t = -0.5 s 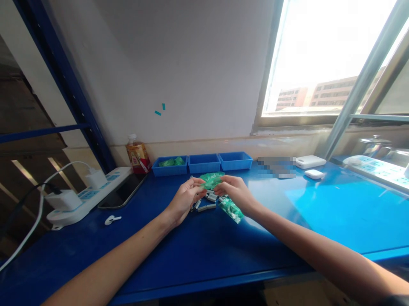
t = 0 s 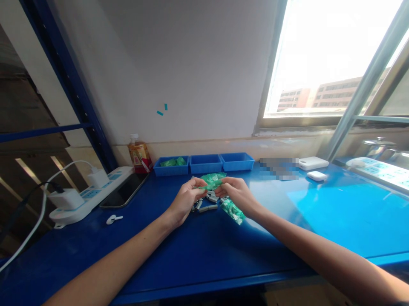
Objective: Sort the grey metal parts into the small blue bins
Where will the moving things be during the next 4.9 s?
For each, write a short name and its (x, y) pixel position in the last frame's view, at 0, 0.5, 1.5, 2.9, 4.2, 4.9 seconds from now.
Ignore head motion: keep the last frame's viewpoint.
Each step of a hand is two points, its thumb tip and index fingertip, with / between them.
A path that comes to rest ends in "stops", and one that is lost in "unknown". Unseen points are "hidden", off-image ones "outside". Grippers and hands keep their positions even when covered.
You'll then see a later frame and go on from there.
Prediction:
green plastic bag: hidden hidden (210, 182) (211, 176) (212, 182) (199, 178)
left hand: (207, 190)/(206, 186) (205, 190)/(207, 185) (193, 158)/(188, 159) (209, 178)/(209, 177) (210, 180)/(211, 182) (201, 178)/(196, 169)
right hand: (221, 186)/(216, 188) (220, 182)/(220, 173) (220, 187)/(219, 180) (217, 188)/(215, 183) (222, 188)/(220, 183) (218, 192)/(213, 184)

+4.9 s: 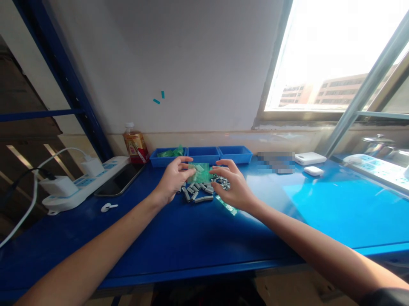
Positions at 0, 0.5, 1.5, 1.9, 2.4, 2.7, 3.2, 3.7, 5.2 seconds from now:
green plastic bag: (196, 170) (163, 152) hidden hidden hidden hidden hidden hidden hidden
green plastic bag: hidden (205, 174) (207, 171) (209, 175) (210, 173) (209, 175) (211, 174) (210, 176) (168, 152)
left hand: (197, 169)/(193, 161) (169, 138)/(167, 141) (206, 172)/(209, 166) (214, 180)/(208, 166) (205, 166)/(203, 172) (204, 168)/(202, 174) (206, 169)/(204, 175) (207, 177)/(208, 175) (176, 150)/(170, 148)
right hand: (215, 184)/(210, 176) (212, 183)/(210, 177) (216, 167)/(214, 179) (216, 179)/(221, 186) (211, 178)/(215, 182) (215, 174)/(216, 181) (219, 172)/(219, 176) (221, 179)/(211, 173) (236, 171)/(224, 157)

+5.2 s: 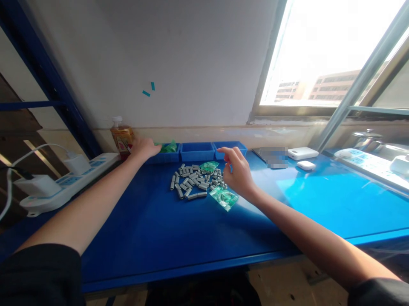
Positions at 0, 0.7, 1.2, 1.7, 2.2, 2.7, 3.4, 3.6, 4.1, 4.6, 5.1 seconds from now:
green plastic bag: (224, 198) (224, 197) (213, 169) (206, 161) (209, 157) (208, 167) (205, 164) (205, 163) (157, 131) (166, 146) hidden
green plastic bag: (210, 167) (210, 167) (210, 167) (210, 167) (210, 167) (210, 167) (210, 167) (210, 167) (210, 167) (208, 167) (196, 171)
left hand: (168, 146)/(161, 143) (223, 204)/(222, 188) (203, 173)/(209, 175) unknown
right hand: (230, 166)/(217, 152) (226, 164)/(218, 158) (213, 161)/(213, 166) (211, 172)/(206, 168) (213, 177)/(208, 170) (215, 164)/(206, 167) (212, 162)/(206, 169) (213, 167)/(204, 164) (214, 169)/(208, 161) (209, 166)/(213, 159) (208, 173)/(201, 176)

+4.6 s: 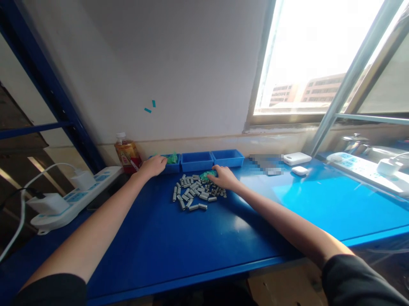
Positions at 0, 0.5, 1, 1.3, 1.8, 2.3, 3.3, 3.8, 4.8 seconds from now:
green plastic bag: (208, 176) (197, 183) (199, 183) (197, 183) (196, 188) (195, 185) (163, 154) hidden hidden
left hand: (168, 159)/(167, 160) (195, 178)/(201, 185) (199, 194)/(202, 183) (193, 180)/(198, 183) (196, 186)/(195, 191) (193, 187)/(195, 188) (168, 153)/(164, 154) unknown
right hand: (209, 175)/(212, 169) (209, 184)/(202, 188) (202, 179)/(200, 187) (198, 191)/(196, 184) (192, 197)/(197, 195) (198, 180)/(201, 193) (207, 179)/(201, 172) (207, 182)/(205, 179) (201, 190)/(198, 182)

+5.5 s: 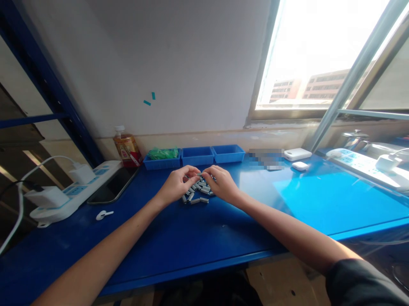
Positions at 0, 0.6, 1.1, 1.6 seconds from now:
white earbud: (104, 214) (104, 214) (104, 212) (182, 200)
left hand: (201, 176)/(200, 173) (183, 177)/(183, 176) (105, 211)/(109, 207) (176, 210)/(183, 201)
right hand: (203, 174)/(202, 176) (205, 155)/(207, 152) (212, 176)/(211, 175) (189, 204)/(186, 197)

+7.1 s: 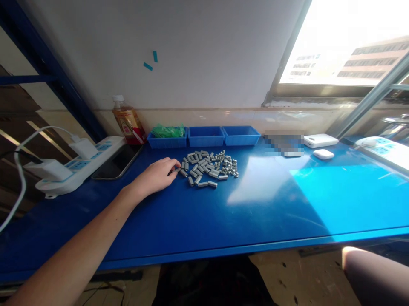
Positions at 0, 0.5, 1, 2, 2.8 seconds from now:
left hand: (177, 172)/(180, 169) (182, 167)/(183, 164) (202, 164)/(199, 161) (186, 179)/(185, 176) (185, 165)/(190, 162)

